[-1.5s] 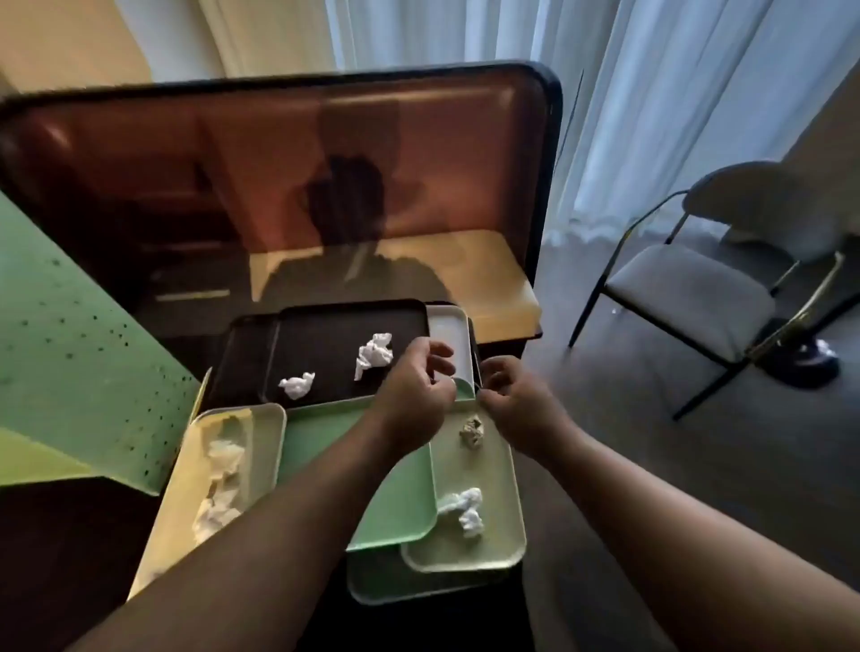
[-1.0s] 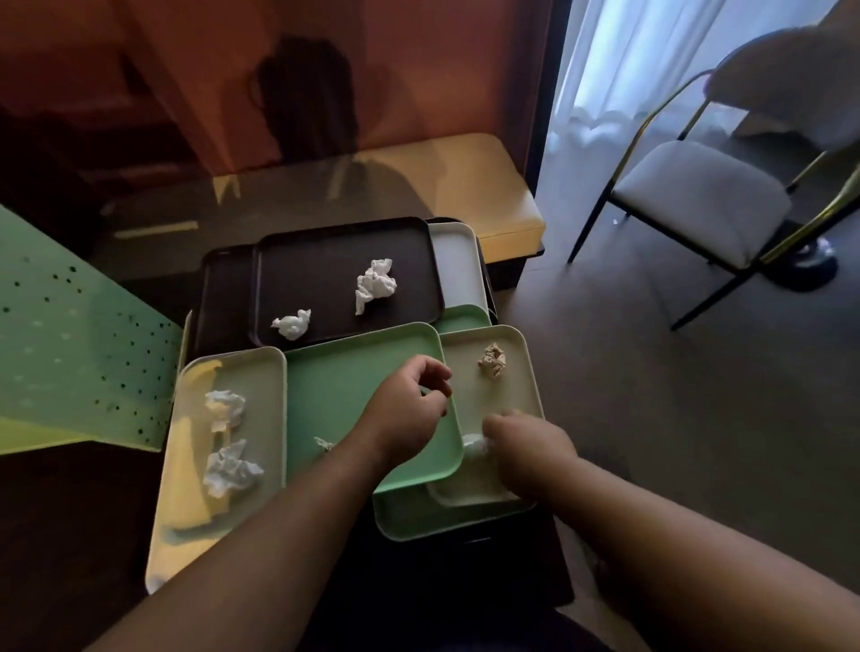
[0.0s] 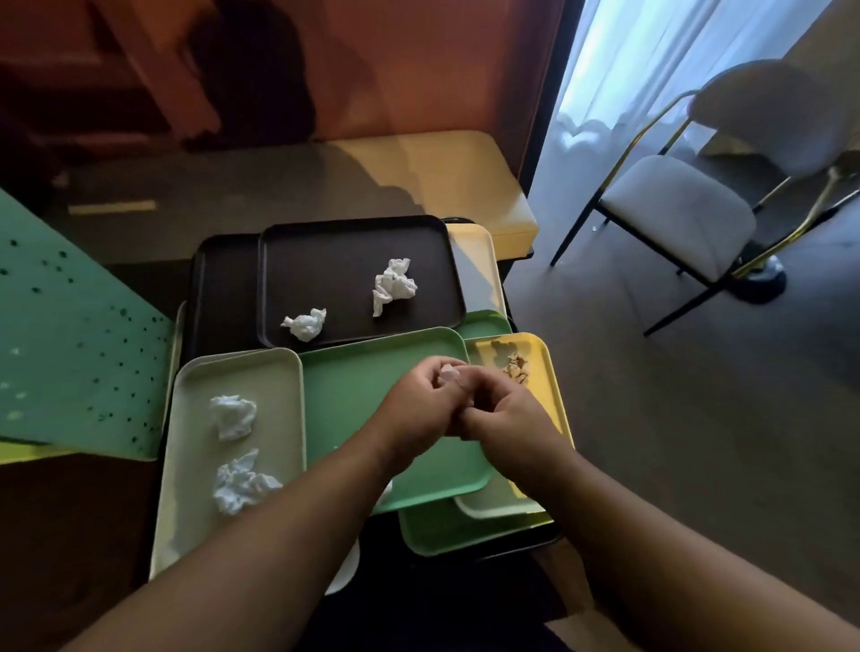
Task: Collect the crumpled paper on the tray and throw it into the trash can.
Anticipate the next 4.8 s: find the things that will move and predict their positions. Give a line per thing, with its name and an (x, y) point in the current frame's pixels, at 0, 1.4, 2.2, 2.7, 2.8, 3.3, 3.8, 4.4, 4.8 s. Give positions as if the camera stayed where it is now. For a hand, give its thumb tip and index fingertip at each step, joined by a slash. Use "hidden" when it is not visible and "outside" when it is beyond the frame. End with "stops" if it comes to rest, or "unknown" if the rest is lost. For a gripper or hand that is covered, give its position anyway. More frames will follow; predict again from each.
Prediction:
small brown crumpled paper: (515, 367) (312, 335) hidden hidden hidden hidden hidden hidden hidden
large white crumpled paper: (392, 285) (379, 284) (246, 356) (276, 378) (280, 390) (268, 431) (237, 445) (192, 492) (196, 486)
small white crumpled paper: (305, 324) (305, 324) (302, 309) (248, 358) (249, 370) hidden hidden hidden hidden
brown and white crumpled paper: (352, 474) (352, 474) (352, 474) (352, 474) (352, 474) (323, 440) (272, 419) hidden hidden
white crumpled tissue: (243, 484) (243, 484) (243, 484) (243, 484) (243, 484) (243, 484) (243, 484) (227, 509) (210, 496)
left hand: (469, 367)/(470, 373) (314, 321)/(325, 319) (226, 345)/(242, 332) (254, 356)/(261, 351) (258, 371)/(264, 370) (302, 415)/(293, 425) (219, 425)/(222, 389) (172, 443)/(174, 447) (189, 422)/(221, 441)
right hand: (451, 407)/(440, 383) (379, 308)/(371, 289) (314, 342)/(302, 320) (329, 460)/(330, 406) (345, 503)/(339, 417) (336, 435)/(334, 429) (293, 408)/(288, 397) (251, 512)/(240, 502) (224, 469)/(198, 469)

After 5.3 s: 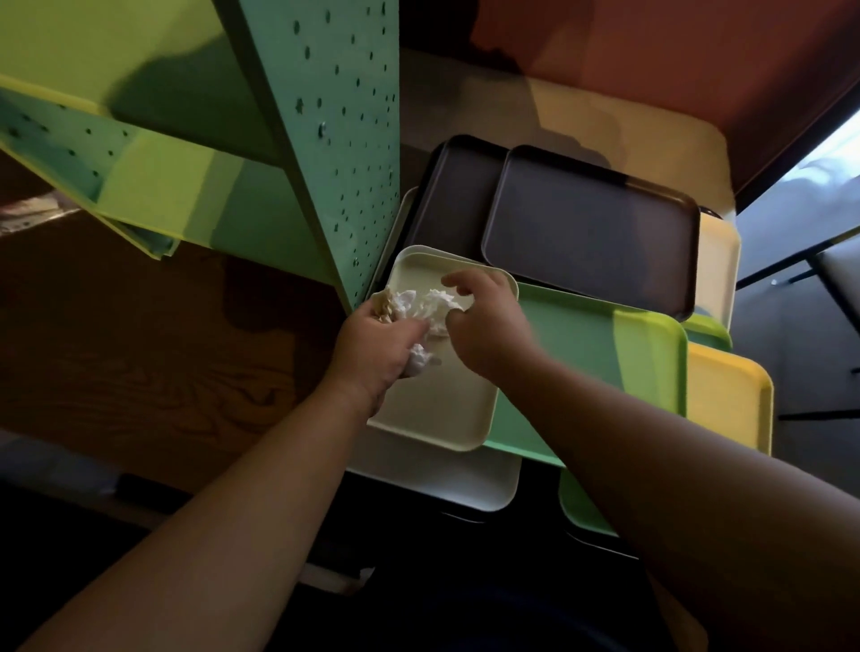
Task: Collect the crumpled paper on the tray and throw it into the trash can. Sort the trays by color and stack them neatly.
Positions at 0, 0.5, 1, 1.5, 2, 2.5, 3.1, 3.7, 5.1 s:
large white crumpled paper: (417, 356) (482, 343) (802, 373) outside outside outside hidden hidden hidden
round white crumpled tissue: (441, 308) (485, 309) hidden hidden hidden hidden hidden hidden hidden
small beige tray: (723, 410) (723, 410) (723, 410) (723, 410) (723, 410) (723, 410) (723, 410) (723, 410) (771, 399)
left hand: (432, 319)/(421, 313) (485, 265)/(495, 299) (801, 352)/(802, 343) outside outside outside outside outside (726, 368)/(701, 328)
right hand: (460, 311)/(445, 280) (486, 303)/(489, 292) (846, 384)/(807, 324) outside outside outside outside outside outside/(849, 414)

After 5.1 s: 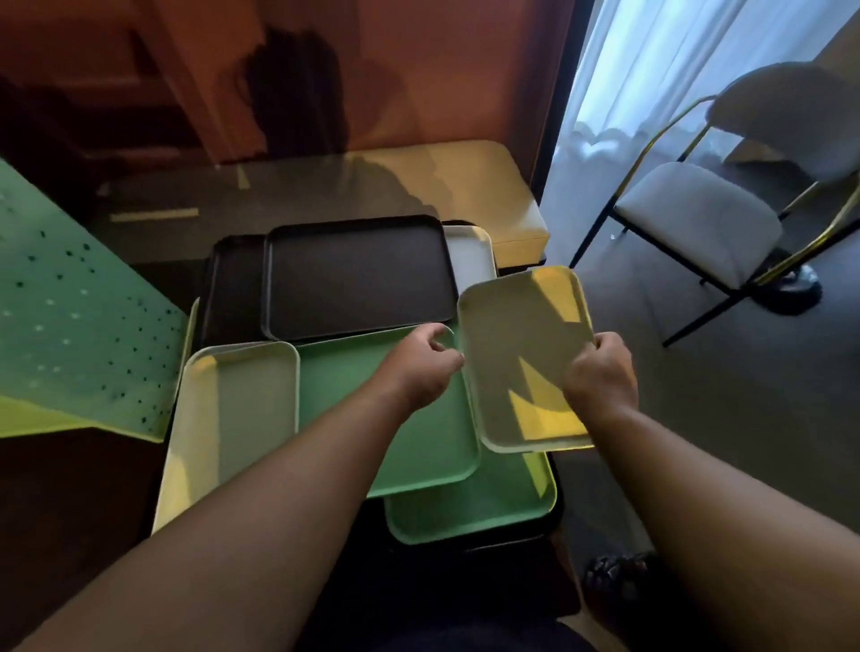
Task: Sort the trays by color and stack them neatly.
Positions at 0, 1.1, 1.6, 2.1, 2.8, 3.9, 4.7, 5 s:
small beige tray: (528, 359) (248, 437) (250, 440) (344, 425) (368, 415) (372, 288) (375, 272) (381, 270)
green tray: (376, 414) (376, 414) (376, 414) (376, 414) (376, 414) (358, 284) (361, 270) (360, 268)
dark brown tray: (359, 277) (359, 277) (359, 277) (359, 277) (359, 277) (359, 277) (361, 313) (362, 328)
left hand: (459, 354)/(445, 326) (157, 498)/(169, 456) (178, 430)/(183, 440) (274, 412)/(282, 415) (272, 400)/(282, 419) (286, 293)/(267, 292) (294, 276)/(286, 269) (239, 242)/(251, 245)
right hand: (591, 340)/(582, 347) (293, 428)/(308, 417) (305, 414)/(282, 424) (388, 432)/(380, 398) (422, 359)/(431, 332) (441, 272)/(437, 259) (430, 261)/(440, 257) (445, 265)/(460, 278)

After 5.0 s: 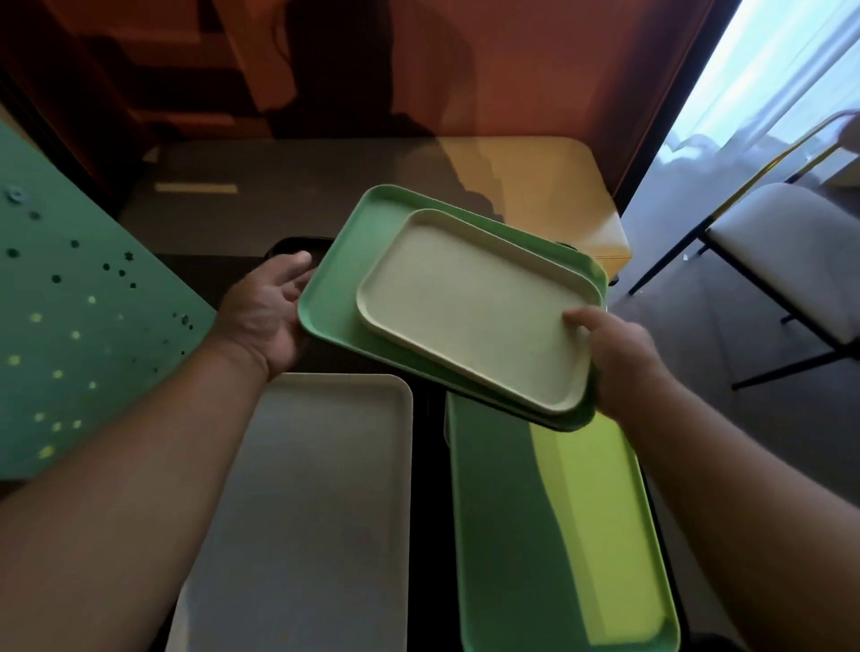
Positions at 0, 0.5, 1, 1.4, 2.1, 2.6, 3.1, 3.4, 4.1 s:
small beige tray: (477, 308) (525, 423) (605, 474) (638, 488) (570, 471) (515, 436) (502, 435) (514, 428) (502, 414)
green tray: (454, 305) (510, 405) (578, 457) (612, 472) (551, 453) (501, 420) (495, 419) (507, 414) (503, 396)
dark brown tray: (450, 383) (538, 597) hidden hidden hidden hidden hidden hidden hidden
green tray: (558, 524) (558, 524) (558, 524) (486, 535) (425, 521) (509, 599) (507, 601) hidden hidden
white tray: (574, 301) (574, 301) (574, 301) (574, 301) (574, 301) (574, 301) (588, 347) (597, 340) hidden
left hand: (314, 263)/(329, 268) (467, 427)/(462, 403) (461, 415)/(487, 452) (451, 503)/(446, 498) (433, 448)/(435, 446) (463, 428)/(429, 413) (439, 450)/(424, 425) (451, 443)/(430, 417) (435, 416)/(415, 378)
right hand: (561, 314)/(571, 326) (628, 468)/(636, 431) (677, 503)/(657, 481) (708, 514)/(691, 489) (643, 472)/(642, 432) (579, 440)/(595, 381) (614, 418)/(626, 402) (623, 413)/(625, 407) (673, 520)/(601, 444)

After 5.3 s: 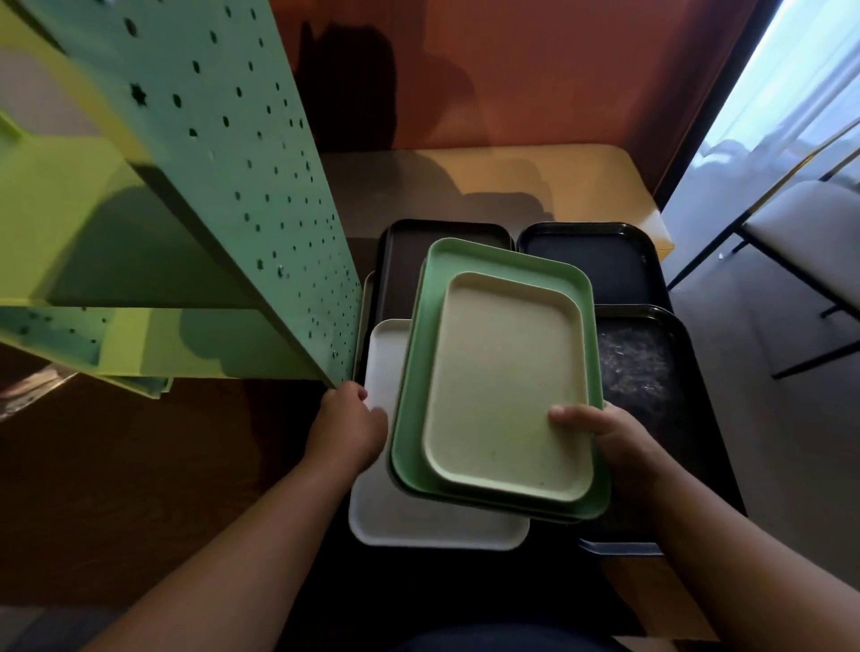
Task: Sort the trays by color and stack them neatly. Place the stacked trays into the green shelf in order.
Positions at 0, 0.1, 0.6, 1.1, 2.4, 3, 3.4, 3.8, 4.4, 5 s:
small beige tray: (509, 384) (512, 389) (497, 409) (511, 376) (547, 363) (541, 353) (587, 326) (656, 310) (723, 168) hidden
green tray: (503, 379) (506, 384) (492, 402) (505, 359) (532, 356) (521, 349) (554, 325) (621, 317) (675, 188) hidden
dark brown tray: hidden hidden hidden hidden hidden hidden (527, 430) (604, 429) (656, 272) hidden
green tray: (490, 508) hidden hidden hidden (520, 484) (505, 478) (523, 440) (599, 440) (651, 292) hidden
white tray: hidden hidden hidden hidden hidden hidden (523, 450) (612, 458) (666, 317) hidden
white tray: (403, 464) (403, 464) (389, 428) (394, 359) (506, 493) (491, 484) (517, 457) (586, 454) (629, 320) hidden
dark brown tray: (417, 269) (417, 269) (417, 269) (417, 269) (427, 304) (423, 294) (447, 276) (491, 239) (603, 326) hidden
left hand: (381, 403)/(368, 400) (376, 429)/(362, 421) (354, 421)/(356, 413) (385, 360)/(391, 358) (386, 362)/(368, 347) (371, 340)/(375, 335) (419, 301)/(435, 321) (546, 316)/(548, 366) (584, 181)/(577, 217) unknown
right hand: (550, 419)/(542, 400) (548, 425)/(543, 404) (532, 438)/(534, 413) (563, 406)/(568, 361) (592, 384)/(575, 368) (585, 376)/(556, 365) (633, 354)/(602, 341) (706, 330)/(673, 333) (820, 161)/(728, 182) unknown

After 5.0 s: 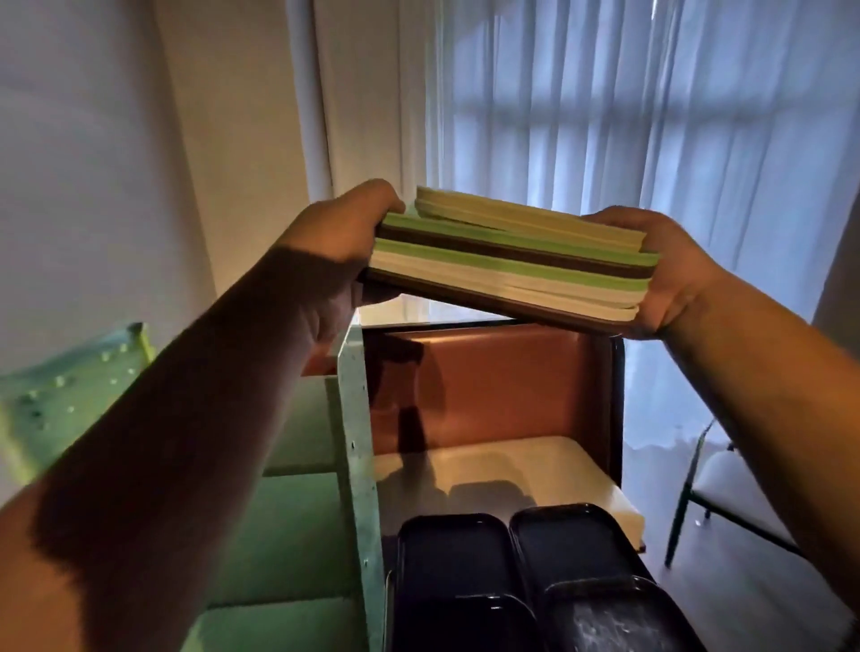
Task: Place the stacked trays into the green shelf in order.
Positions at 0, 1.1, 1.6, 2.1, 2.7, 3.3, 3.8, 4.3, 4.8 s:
small beige tray: (528, 219) (185, 330) (186, 343) (211, 367) (216, 369) (282, 367) (282, 367) hidden hidden
small beige tray: (524, 230) (177, 338) (186, 349) hidden hidden hidden hidden hidden hidden
green tray: (517, 241) (170, 345) (176, 358) (204, 409) (206, 415) (292, 406) (292, 406) hidden hidden
dark brown tray: (515, 251) (173, 356) (173, 369) (213, 429) (210, 434) (275, 430) (275, 430) hidden hidden
green tray: (512, 265) (174, 368) (173, 380) (211, 442) (211, 442) (275, 439) (275, 439) hidden hidden
white tray: (508, 278) (177, 380) (176, 393) (215, 451) (217, 448) (273, 448) (273, 448) hidden hidden
white tray: (504, 289) (179, 391) (178, 405) (216, 461) (217, 456) (271, 457) (271, 457) hidden hidden
dark brown tray: (497, 304) (179, 404) (183, 418) (215, 470) (217, 465) (270, 466) (270, 466) hidden hidden
scuffed black tray: (615, 621) (615, 621) (615, 621) (615, 621) (615, 621) (615, 621) (615, 621) outside outside
left hand: (400, 204)/(413, 227) (82, 367)/(68, 357) (31, 335)/(70, 349) (94, 375)/(106, 382) (143, 378)/(157, 388) (243, 327)/(249, 303) (547, 443)/(548, 422) outside outside/(569, 642)
right hand: (584, 227)/(565, 236) (265, 329)/(255, 326) unknown

